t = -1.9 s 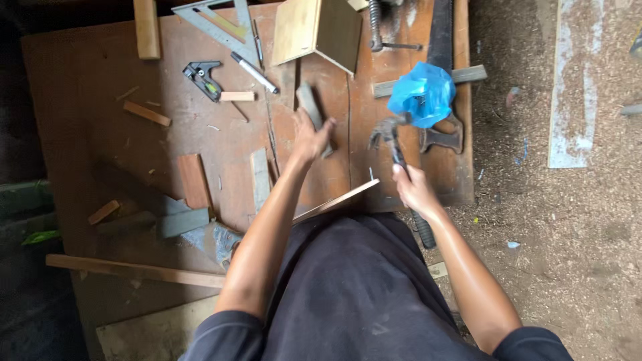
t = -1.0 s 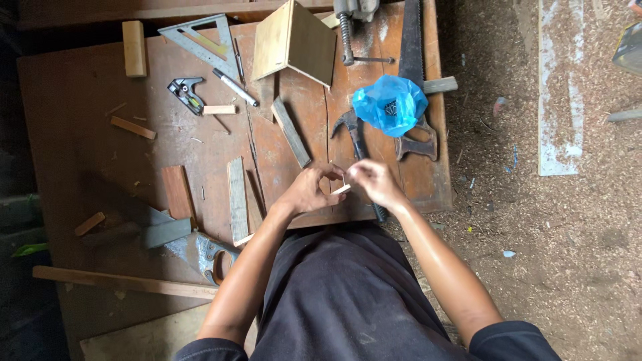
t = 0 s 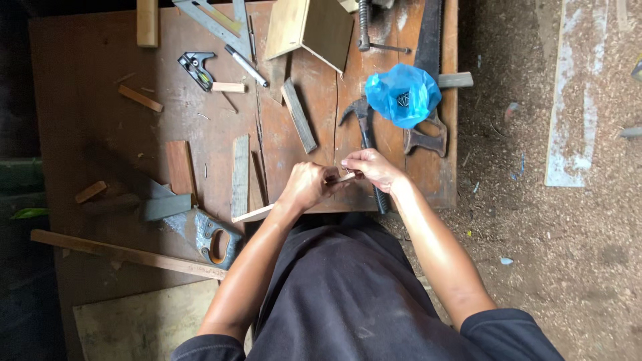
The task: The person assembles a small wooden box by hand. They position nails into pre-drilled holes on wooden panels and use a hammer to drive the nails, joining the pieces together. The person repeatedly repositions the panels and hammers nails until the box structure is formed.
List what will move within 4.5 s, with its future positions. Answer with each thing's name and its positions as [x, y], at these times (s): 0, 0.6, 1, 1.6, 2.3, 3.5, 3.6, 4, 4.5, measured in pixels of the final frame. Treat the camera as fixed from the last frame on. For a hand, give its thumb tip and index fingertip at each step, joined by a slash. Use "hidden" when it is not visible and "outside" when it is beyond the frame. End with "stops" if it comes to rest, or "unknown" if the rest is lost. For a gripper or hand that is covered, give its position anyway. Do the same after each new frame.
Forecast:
plywood panel with attached legs: [296, 198] [297, 199] [296, 199] [292, 193] [301, 169] [316, 171] [322, 166] [322, 166] [296, 169]
small nail: [348, 169] [344, 172] [351, 178] [336, 161] [339, 183] hidden hidden hidden hidden
left hand: [345, 184]/[334, 180] [348, 187]/[338, 180] [348, 186]/[334, 184] [330, 165]/[319, 167] [306, 156]/[300, 154] [325, 154]/[323, 152] [329, 150]/[329, 145] [330, 156]/[330, 152] [300, 162]/[297, 153]
right hand: [345, 162]/[343, 166] [345, 166]/[346, 170] [347, 167]/[349, 171] [340, 166]/[342, 168] [345, 188]/[346, 191] [408, 103]/[405, 101] [412, 98]/[411, 95] [399, 97]/[404, 98] [389, 136]/[396, 126]

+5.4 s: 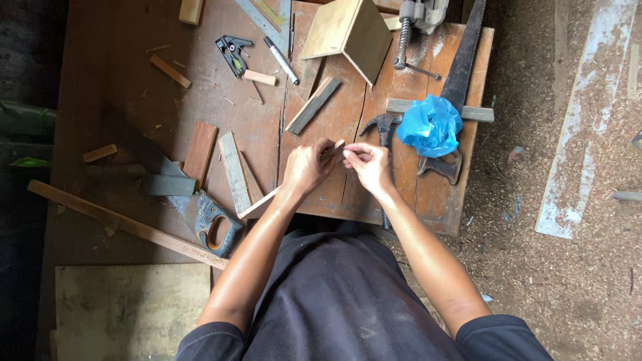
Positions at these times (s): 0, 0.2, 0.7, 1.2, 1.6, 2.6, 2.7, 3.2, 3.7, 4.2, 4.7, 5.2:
plywood panel with attached legs: [296, 180] [295, 182] [291, 189] [290, 191] [290, 190] [289, 191] [286, 192] [286, 201] [287, 200] [289, 198] [310, 206] [323, 213]
left hand: [337, 157]/[332, 147] [340, 163]/[330, 149] [349, 164]/[328, 151] [349, 164]/[329, 153] [350, 164]/[328, 153] [335, 160]/[328, 158] [336, 163]/[329, 160] [337, 174]/[329, 173] [338, 177]/[333, 168] [336, 176]/[329, 172] [335, 167]/[327, 166] [349, 171]/[348, 175]
right hand: [347, 153]/[345, 150] [347, 151]/[346, 149] [344, 155]/[349, 146] [346, 154]/[342, 144] [355, 160]/[346, 141] [344, 171]/[340, 145] [344, 174]/[341, 148] [342, 174]/[343, 159] [344, 173]/[342, 152] [348, 156]/[336, 145] [350, 151]/[340, 137] [361, 156]/[361, 155]

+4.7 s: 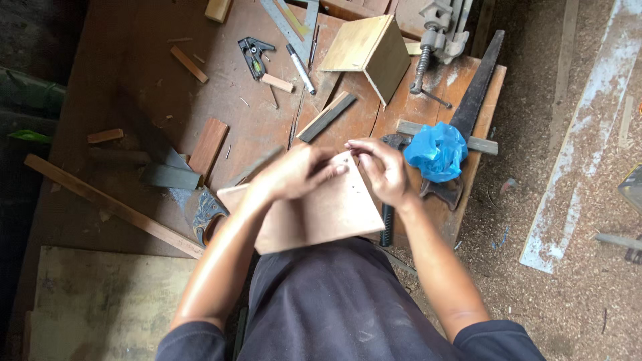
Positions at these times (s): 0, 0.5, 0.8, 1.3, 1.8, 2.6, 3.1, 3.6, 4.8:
plywood panel with attached legs: [313, 206] [325, 215] [325, 216] [324, 223] [324, 225] [331, 216] [328, 203] [322, 197] [302, 203]
small nail: hidden hidden hidden hidden hidden [311, 177] [308, 181] [304, 183] [288, 198]
left hand: [344, 170]/[334, 168] [356, 176]/[354, 181] [351, 178]/[348, 183] [348, 186]/[349, 170] [348, 186]/[349, 170] [317, 174]/[311, 174] [310, 180]/[301, 179] [310, 183]/[300, 177] [300, 190]/[287, 186]
right hand: [360, 157]/[352, 142] [368, 163]/[367, 162] [364, 172]/[365, 170] [363, 171]/[359, 180] [362, 171]/[357, 187] [335, 201]/[335, 171] [319, 203]/[325, 170] [318, 204]/[326, 167] [310, 203]/[305, 177]

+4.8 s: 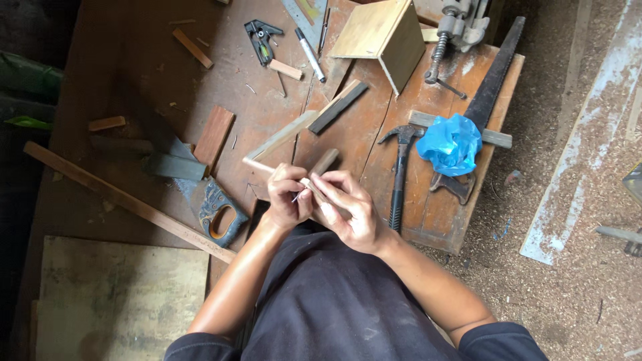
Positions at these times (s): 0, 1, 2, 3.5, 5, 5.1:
plywood panel with attached legs: [313, 201] [261, 197] [306, 189] [326, 181] [331, 168] [332, 165]
short weathered wood strip: [338, 107] [337, 118] [355, 153] [387, 151] hidden hidden
small nail: [298, 196] [237, 162] [335, 155] [385, 150] [396, 148] [397, 146]
left hand: [310, 187]/[297, 183] [248, 155]/[240, 154] [342, 166]/[330, 159] [383, 157]/[377, 147] [400, 153]/[398, 145] [399, 154]/[395, 146]
right hand: [322, 201]/[316, 175] [322, 137]/[317, 130] [352, 159]/[351, 143] [380, 157]/[384, 144] [382, 177]/[403, 170] [375, 184]/[396, 178]

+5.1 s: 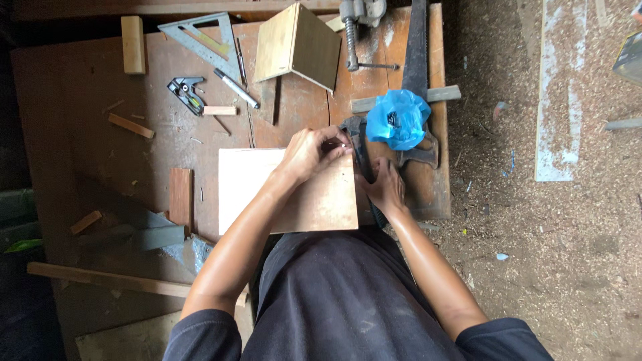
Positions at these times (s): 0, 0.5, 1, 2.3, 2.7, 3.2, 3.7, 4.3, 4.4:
claw hammer: [364, 163] [375, 146] [409, 153] [391, 179] [392, 176] [392, 180] [386, 181] [372, 132] [359, 120]
left hand: [349, 152]/[342, 146] [347, 156]/[341, 151] [347, 152]/[341, 148] [344, 153]/[342, 148] [349, 156]/[339, 148] [344, 162]/[331, 150] [342, 157]/[333, 145] [337, 145]/[330, 140] [337, 144]/[329, 139]
right hand: [358, 179]/[376, 164] [379, 158]/[379, 159] [418, 178]/[414, 178] [406, 203]/[407, 190] [404, 200]/[407, 188] [403, 203]/[407, 190] [399, 204]/[402, 188] [362, 160]/[371, 144] [353, 153]/[357, 136]

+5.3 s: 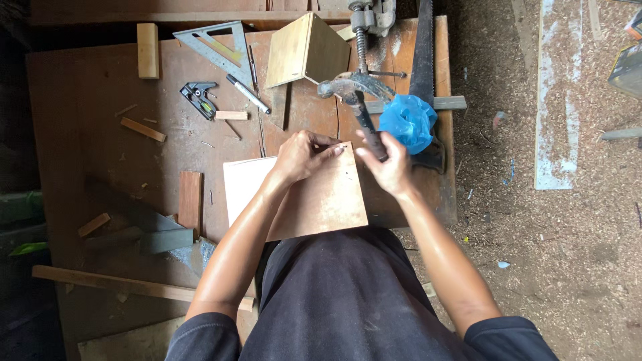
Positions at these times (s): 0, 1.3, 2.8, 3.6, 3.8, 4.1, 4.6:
claw hammer: [367, 125] [394, 185] [393, 185] [397, 187] [401, 178] [398, 183] [412, 158]
right hand: [359, 151]/[365, 140] [408, 204]/[412, 181] [407, 207]/[409, 181] [407, 205]/[411, 179] [410, 200]/[414, 177] [408, 204]/[411, 179] [411, 184]/[418, 177]

